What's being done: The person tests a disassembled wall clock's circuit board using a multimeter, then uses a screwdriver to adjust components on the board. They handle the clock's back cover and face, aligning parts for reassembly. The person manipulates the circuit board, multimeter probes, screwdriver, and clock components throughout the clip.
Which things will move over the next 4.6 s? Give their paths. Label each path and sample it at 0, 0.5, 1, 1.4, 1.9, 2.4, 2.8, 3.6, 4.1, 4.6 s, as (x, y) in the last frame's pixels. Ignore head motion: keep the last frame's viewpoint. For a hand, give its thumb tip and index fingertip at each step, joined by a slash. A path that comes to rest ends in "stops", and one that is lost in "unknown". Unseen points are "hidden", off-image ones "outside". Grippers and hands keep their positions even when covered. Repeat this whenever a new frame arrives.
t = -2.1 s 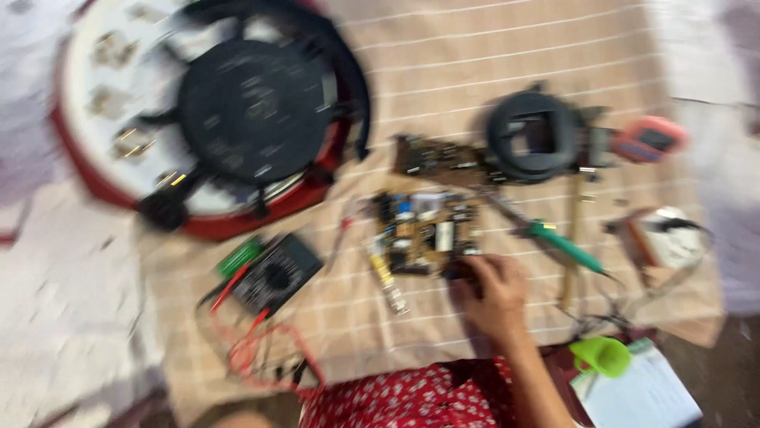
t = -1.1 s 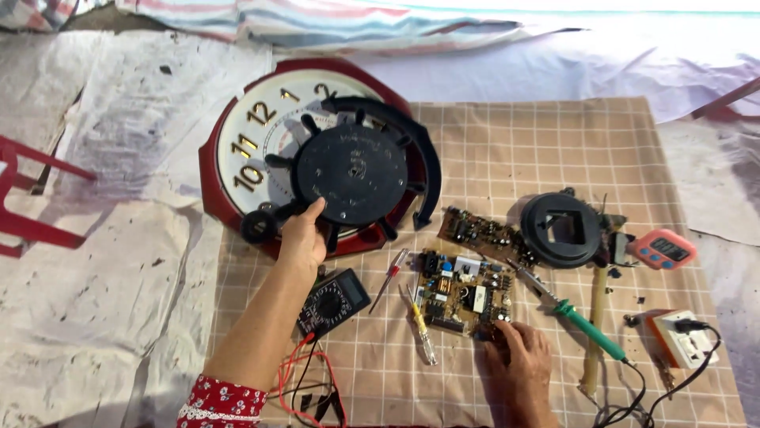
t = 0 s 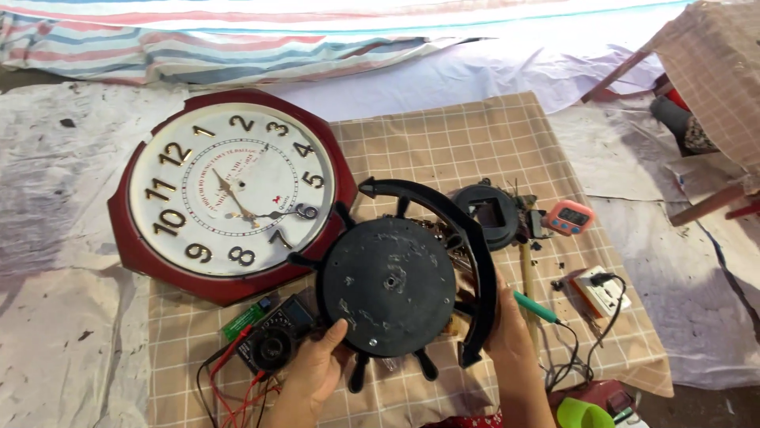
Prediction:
black ship-wheel and anchor clock frame: (392, 282) (427, 291) (436, 298) (432, 300) (420, 299) (420, 299) (416, 302) (392, 268) (371, 252) (366, 252)
round clock dial with black back: (387, 287) (421, 295) (431, 303) (428, 302) (451, 290) (475, 297) (463, 274) (461, 241) (516, 251) (500, 281)
left hand: (343, 319)/(344, 300) (370, 311)/(383, 303) (380, 314)/(390, 302) (376, 310)/(391, 300) (369, 300)/(391, 298) (383, 310)/(391, 299) (388, 315)/(391, 308) (370, 282)/(370, 280) (339, 268)/(332, 263) (341, 279)/(329, 273)
right hand: (507, 285)/(482, 259) (522, 316)/(528, 285) (479, 355)/(476, 316) (476, 354)/(460, 319) (522, 320)/(496, 299) (531, 312)/(513, 315) (516, 301)/(512, 333) (496, 304)/(528, 269) (542, 280)/(525, 282) (519, 292)/(505, 308)

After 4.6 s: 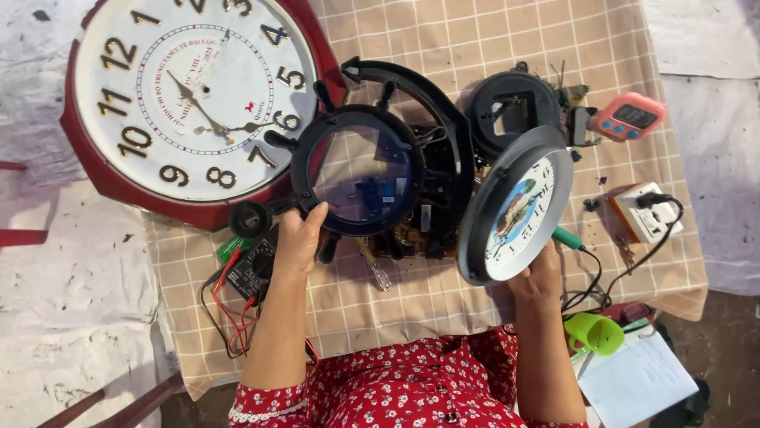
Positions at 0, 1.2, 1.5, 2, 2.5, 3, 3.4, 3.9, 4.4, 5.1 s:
black ship-wheel and anchor clock frame: (362, 170) (380, 164) (380, 164) (380, 164) (380, 164) (380, 164) (380, 164) (370, 174) (374, 175) (393, 196)
round clock dial with black back: (518, 207) (365, 235) (331, 233) (398, 261) (366, 194) (361, 180) (371, 175) (366, 177) (369, 180) (393, 207)
left hand: (331, 204)/(320, 195) (325, 259)/(321, 220) (306, 277)/(278, 233) (363, 318)/(380, 296) (325, 217)/(312, 191) (327, 206)/(309, 177) (338, 196)/(314, 170) (307, 187)/(279, 162) (295, 162)/(280, 150) (314, 205)/(324, 186)
right hand: (539, 222)/(518, 241) (501, 241)/(500, 229) (491, 245)/(480, 237) (463, 249)/(444, 217) (449, 215)/(461, 169) (446, 204)/(435, 189) (439, 197)/(431, 179) (433, 202)/(425, 183) (437, 204)/(432, 184) (496, 241)/(495, 222)

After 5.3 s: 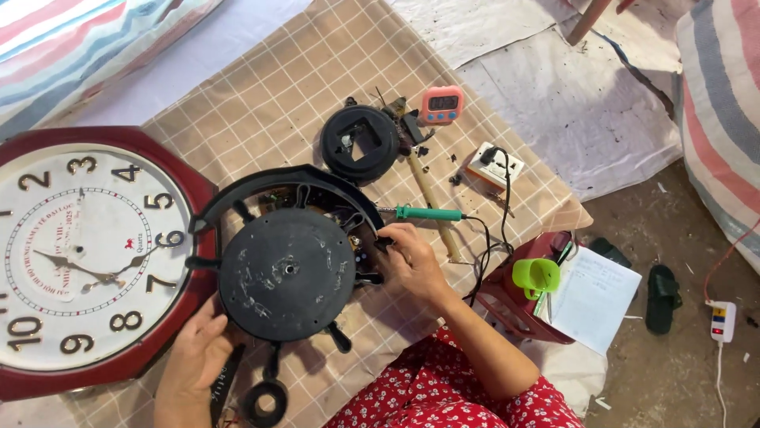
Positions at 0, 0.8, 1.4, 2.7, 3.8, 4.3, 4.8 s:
black ship-wheel and anchor clock frame: (289, 264) (250, 273) (288, 266) (313, 265) (320, 266) (323, 262) (322, 260)
round clock dial with black back: (286, 275) (252, 284) (290, 274) (315, 272) (323, 274) (325, 269) (325, 268)
left hand: (226, 317)/(237, 283) (211, 372)/(203, 326) (260, 350)/(249, 310) (281, 345)/(265, 325) (331, 338)/(316, 313) (343, 336)/(331, 317) (290, 248)/(278, 226)
right hand: (391, 248)/(377, 234) (391, 241)/(386, 244) (404, 222)/(405, 215) (364, 249)/(363, 251) (400, 290)/(398, 287) (392, 293)/(390, 292) (391, 288)/(391, 288)

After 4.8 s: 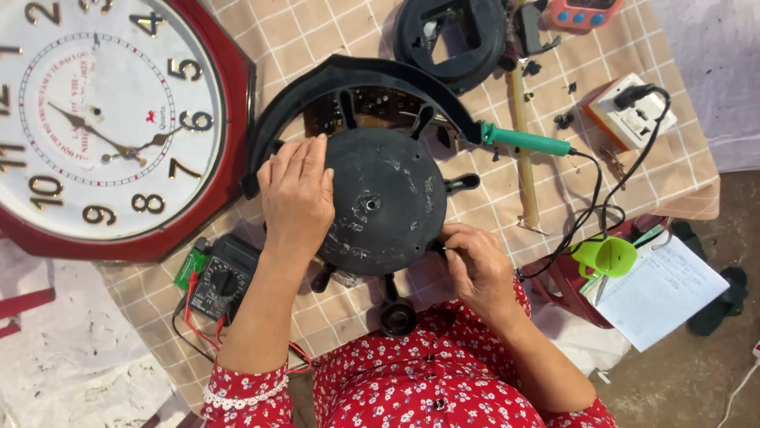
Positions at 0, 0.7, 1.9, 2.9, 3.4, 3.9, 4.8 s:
left hand: (332, 168)/(322, 136) (374, 168)/(376, 144) (413, 289)/(427, 228) (427, 270)/(422, 221) (426, 260)/(427, 231) (426, 266)/(425, 239) (416, 256)/(415, 232)
right hand: (446, 247)/(445, 245) (435, 289)/(430, 284) (471, 259)/(461, 256) (452, 249)/(447, 246) (466, 229)/(462, 226) (451, 237)/(445, 233) (429, 240)/(419, 228)

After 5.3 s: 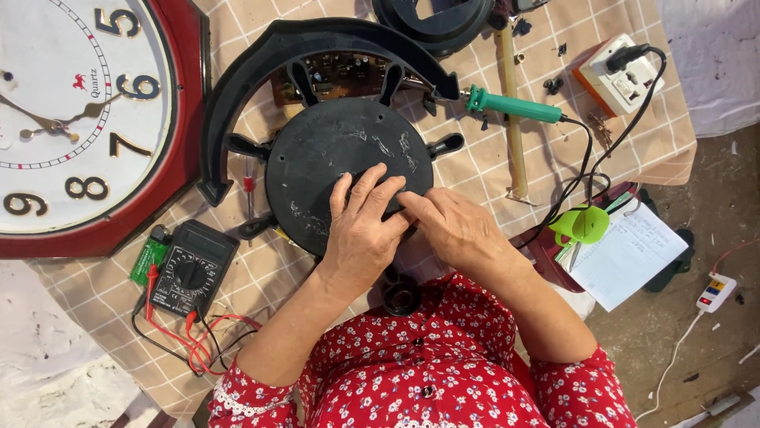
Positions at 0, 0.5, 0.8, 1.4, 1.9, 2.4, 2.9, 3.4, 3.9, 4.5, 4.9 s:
black ship-wheel and anchor clock frame: (347, 170) (347, 170) (347, 170) (347, 170) (347, 170) (347, 170) (347, 170) (347, 170) (347, 170) (347, 170) (337, 153)
round clock dial with black back: (349, 180) (349, 180) (349, 180) (349, 180) (349, 180) (349, 180) (349, 180) (349, 180) (349, 180) (349, 180) (340, 164)
left hand: (408, 210)/(414, 209) (406, 208)/(404, 209) (386, 216)/(382, 208) (316, 253)/(296, 226) (255, 228)/(237, 207) (288, 194)/(262, 176) (286, 187)/(264, 171) (284, 189)/(264, 171) (279, 248)/(279, 249) (287, 231)/(290, 231) (286, 223)/(271, 216)
right hand: (422, 220)/(403, 197) (427, 214)/(411, 202) (428, 212)/(413, 208) (408, 214)/(407, 208) (444, 189)/(436, 178) (422, 200)/(425, 171) (420, 201)/(430, 170) (440, 198)/(445, 162) (479, 175)/(470, 154) (434, 173)/(428, 146) (435, 168)/(427, 136)

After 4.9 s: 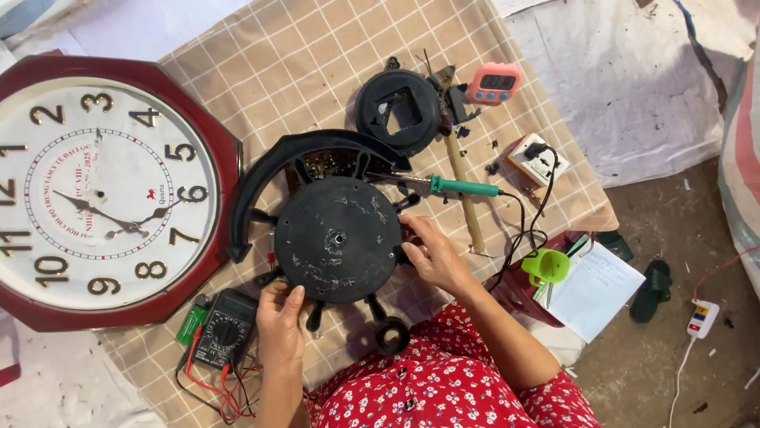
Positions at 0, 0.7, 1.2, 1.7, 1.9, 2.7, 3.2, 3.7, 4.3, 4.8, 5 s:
black ship-wheel and anchor clock frame: (335, 232) (277, 238) (190, 258) (199, 263) (296, 239) (339, 233) stops
round clock dial with black back: (337, 240) (280, 246) (196, 267) (205, 271) (300, 247) (339, 241) stops
yellow screwdriver with clear handle: hidden hidden (320, 303) (354, 315) (444, 272) (400, 233) (391, 242) (391, 249) (388, 285) (384, 294) (381, 296)
left hand: (300, 288)/(287, 283) (248, 274)/(245, 269) (155, 336)/(155, 285) (172, 319)/(172, 302) (265, 282)/(258, 279) (301, 291)/(289, 278) (308, 244)/(281, 229) (303, 243)/(283, 227) (300, 252)/(279, 235) (381, 293)/(372, 266) (383, 289)/(372, 268)
right hand: (403, 242)/(398, 219) (446, 232)/(436, 215) (356, 298)/(336, 291) (368, 329)/(364, 322) (464, 281)/(456, 269) (419, 234)/(420, 228) (404, 243)/(407, 232) (409, 247)/(404, 234) (412, 275)/(409, 267) (410, 282)/(403, 277) (408, 282)/(399, 277)

